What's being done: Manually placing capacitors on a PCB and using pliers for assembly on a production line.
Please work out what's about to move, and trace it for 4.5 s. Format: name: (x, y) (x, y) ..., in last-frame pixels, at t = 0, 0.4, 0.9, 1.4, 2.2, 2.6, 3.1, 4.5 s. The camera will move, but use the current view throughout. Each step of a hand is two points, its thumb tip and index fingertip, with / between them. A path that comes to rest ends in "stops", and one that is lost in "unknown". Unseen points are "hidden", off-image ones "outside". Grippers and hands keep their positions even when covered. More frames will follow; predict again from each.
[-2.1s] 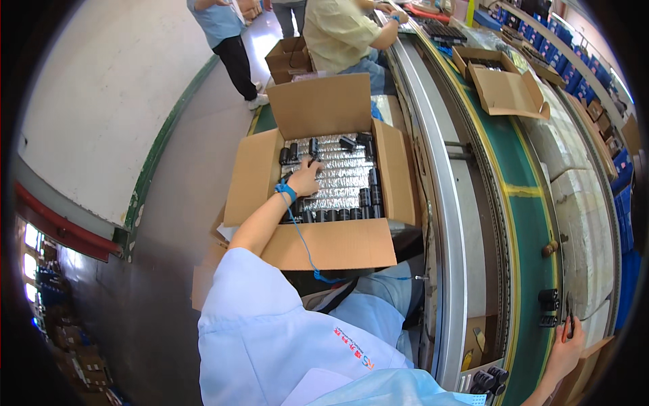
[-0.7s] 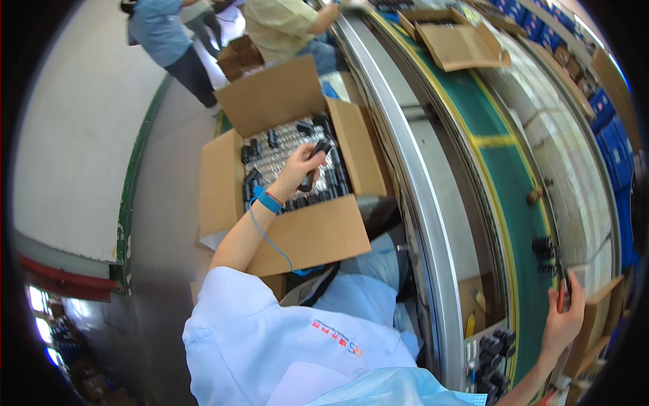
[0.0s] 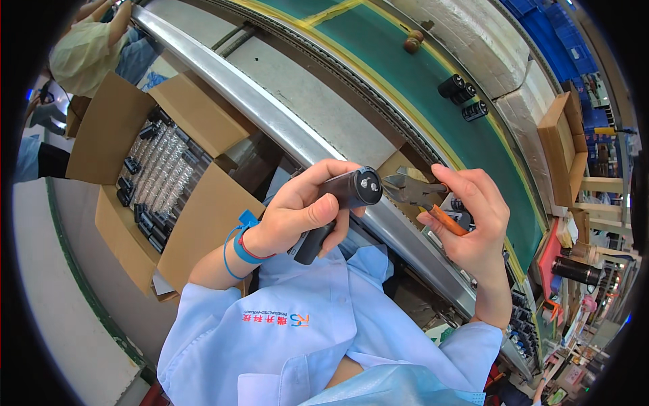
orange-handled pliers: (426, 198) (431, 199) (434, 201) (439, 199) (471, 177) (453, 169) (499, 111) (436, 200)
black cylindrical capacitor: (352, 189) (366, 196) (373, 198) (378, 198) (384, 176) (429, 175) (492, 121) (494, 125)
black cylindrical capacitor: (312, 244) (322, 247) (323, 247) (323, 247) (342, 237) (351, 247) (330, 288) (375, 198)
left hand: (329, 203)/(358, 172) (341, 200)/(381, 182) (349, 191)/(384, 195) (349, 173)/(384, 207) (378, 189)/(388, 156) (387, 220)/(389, 199) (333, 308)/(361, 280) (384, 218)/(398, 175)
right hand: (424, 214)/(437, 171) (426, 216)/(440, 172) (438, 207)/(453, 175) (470, 195)/(480, 167) (443, 202)/(460, 163) (432, 188)/(450, 152) (491, 123)/(504, 116) (441, 214)/(448, 170)

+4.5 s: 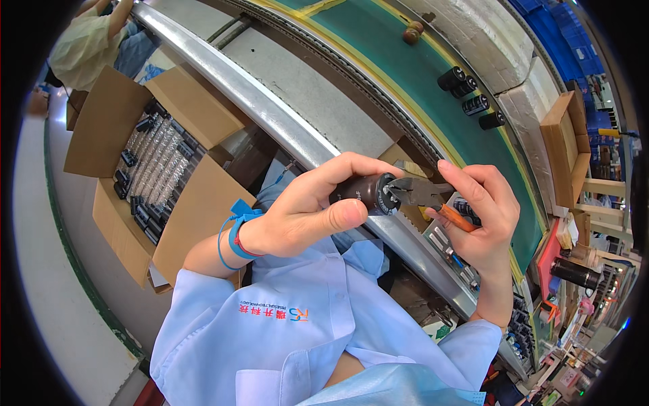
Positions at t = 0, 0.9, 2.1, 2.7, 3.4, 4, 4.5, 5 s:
orange-handled pliers: (431, 197) (443, 197) (537, 137) (516, 128) (516, 98) (484, 141) (421, 182) (425, 186)
black cylindrical capacitor: (365, 194) (375, 204) (498, 138) (487, 128) stops
black cylindrical capacitor: hidden hidden hidden hidden (157, 164) (204, 123) (363, 178) (372, 178)
black cylindrical capacitor: hidden hidden hidden hidden hidden (209, 162) (335, 216) (339, 219)
left hand: (369, 216)/(390, 169) (353, 183)/(401, 192) (241, 128)/(235, 96) (152, 190)/(136, 197) (167, 166)/(156, 158) (190, 127)/(224, 110) (323, 160)/(354, 141) (331, 158)/(369, 163)
right hand: (436, 212)/(443, 166) (478, 192)/(478, 162) (493, 146)/(513, 133) (506, 129)/(517, 122) (505, 109)/(513, 96) (465, 160)/(479, 132) (421, 200)/(436, 171) (425, 203)/(438, 172)

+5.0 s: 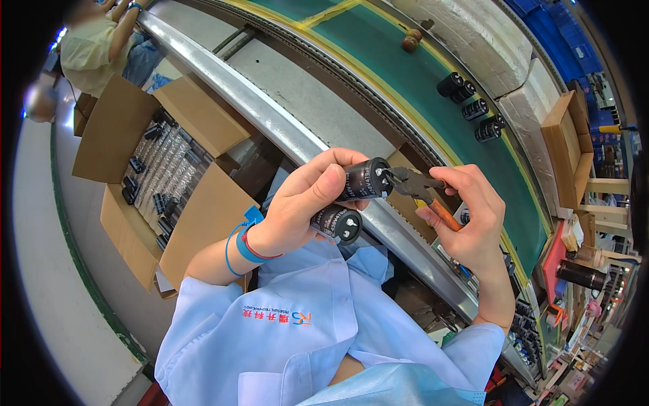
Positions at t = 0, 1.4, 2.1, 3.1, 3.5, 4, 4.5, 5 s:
orange-handled pliers: (424, 190) (464, 170) (494, 108) (413, 184) (415, 192) (418, 187) (428, 177) (452, 165)
black cylindrical capacitor: (365, 180) (370, 171) (476, 114) (458, 108) stops
black cylindrical capacitor: (339, 222) (349, 215) (361, 204) (353, 177) (356, 185) (361, 183) (359, 175) (378, 190)
left hand: (330, 164)/(368, 168) (337, 155)/(373, 158) (368, 211)/(379, 180) (344, 187)/(372, 150) (352, 196)/(380, 165) (356, 185)/(383, 165) (364, 186)/(378, 149) (381, 206)/(383, 134)
right hand: (425, 207)/(436, 176) (424, 206)/(440, 164) (472, 123)/(488, 111) (414, 201)/(424, 168) (421, 210)/(429, 175) (446, 187)/(454, 163) (450, 183)/(456, 155) (394, 213)/(408, 161)

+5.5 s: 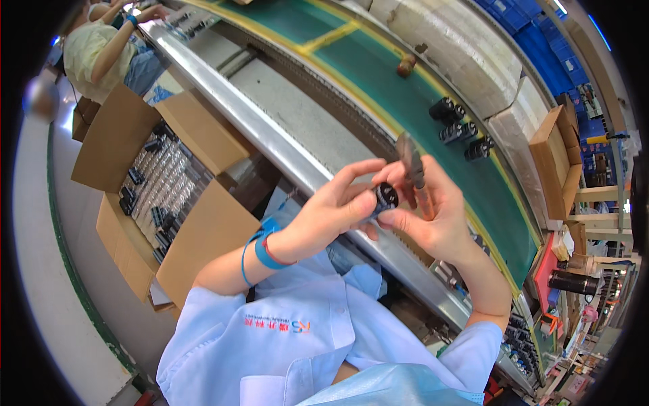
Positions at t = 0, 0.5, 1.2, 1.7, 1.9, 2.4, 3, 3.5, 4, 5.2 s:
orange-handled pliers: (415, 171) (426, 85) (427, 73) (428, 83) (433, 84) (447, 95) (467, 145) (435, 210) (411, 225) (415, 222)
black cylindrical capacitor: (379, 199) hidden hidden hidden hidden hidden hidden hidden (450, 125) (450, 125)
black cylindrical capacitor: hidden hidden hidden hidden (181, 221) (156, 217) (284, 187) (327, 199) (357, 226) (358, 224)
black cylindrical capacitor: hidden hidden hidden hidden hidden (157, 233) (261, 222) (295, 213) (314, 235) (318, 235)
left hand: (370, 199)/(380, 166) (172, 203)/(161, 193) (189, 224)/(166, 211) (193, 217)/(178, 214) (194, 226)/(178, 219) (148, 208)/(154, 208) (271, 189)/(289, 156) (323, 220)/(343, 189) (358, 265)/(360, 209) (355, 252)/(360, 210)
right hand: (384, 215)/(391, 176) (441, 106)/(443, 85) (440, 93)/(447, 76) (437, 100)/(442, 80) (443, 102)/(447, 83) (456, 111)/(460, 90) (453, 167)/(458, 143) (423, 231)/(431, 187) (409, 247)/(413, 203) (434, 225)/(431, 197)

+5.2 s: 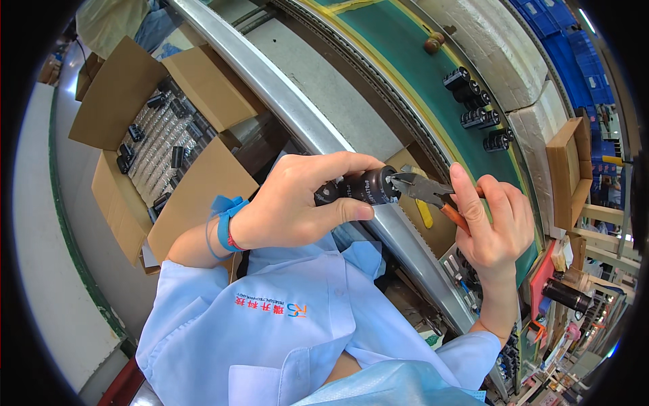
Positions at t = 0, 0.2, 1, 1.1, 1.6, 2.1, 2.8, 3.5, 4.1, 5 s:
orange-handled pliers: (434, 193) (437, 189) (445, 59) (450, 44) (436, 43) (419, 172) (421, 175) (460, 125) (481, 98) (514, 172)
black cylindrical capacitor: (371, 187) (373, 185) (419, 104) (444, 67) stops
black cylindrical capacitor: (327, 193) (329, 191) (338, 176) (343, 170) (334, 141) (343, 163) (354, 176) (380, 166) (417, 141) (467, 109)
left hand: (366, 216)/(377, 170) (367, 214)/(376, 170) (375, 157)/(377, 127) (350, 174)/(366, 134) (329, 157)/(339, 109) (335, 169)/(362, 134) (344, 165)/(373, 148) (372, 145)/(384, 140) (163, 153)/(151, 139) (164, 167)/(157, 154)
right hand: (453, 200)/(456, 167) (467, 185)/(458, 162) (418, 116)/(431, 88) (441, 72)/(448, 51) (427, 82)/(438, 58) (413, 197)/(423, 148) (441, 175)/(454, 144) (404, 197)/(423, 134) (475, 111)/(489, 91) (512, 189)/(523, 178)

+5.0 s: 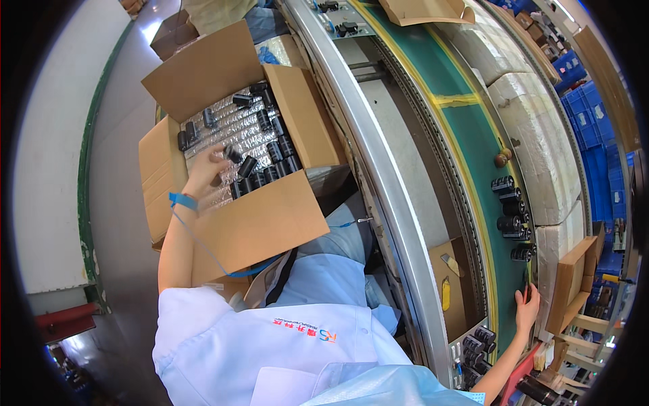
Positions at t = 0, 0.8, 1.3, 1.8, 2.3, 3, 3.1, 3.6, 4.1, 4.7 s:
orange-handled pliers: (527, 279) hidden hidden hidden (523, 295) stops
black cylindrical capacitor: hidden hidden (258, 129) (268, 149) (298, 170) (397, 241) (417, 263) (485, 261) (468, 205) (463, 205)
pair of black capacitors: hidden hidden hidden hidden hidden (359, 253) (378, 271) (371, 309) (356, 294) (378, 269)
green circuit board: (340, 18) (340, 18) (338, 16) (373, 67) (425, 163) (436, 201) stops
left hand: (227, 165)/(224, 149) (263, 171)/(252, 138) (266, 148)/(264, 123) (269, 163)/(264, 136) (251, 148)/(255, 122) (395, 259)/(400, 229) (413, 283)/(417, 249) (401, 305)/(395, 303) (384, 283)/(378, 300) (398, 259)/(400, 262)
right hand: (520, 293)/(532, 285) (394, 54)/(380, 33) (363, 40)/(349, 32) (405, 110)/(389, 94) (439, 219)/(428, 189) (448, 285)/(459, 247) (436, 293)/(449, 253) (477, 273)/(488, 251) (471, 210)/(478, 196) (463, 210)/(472, 198)

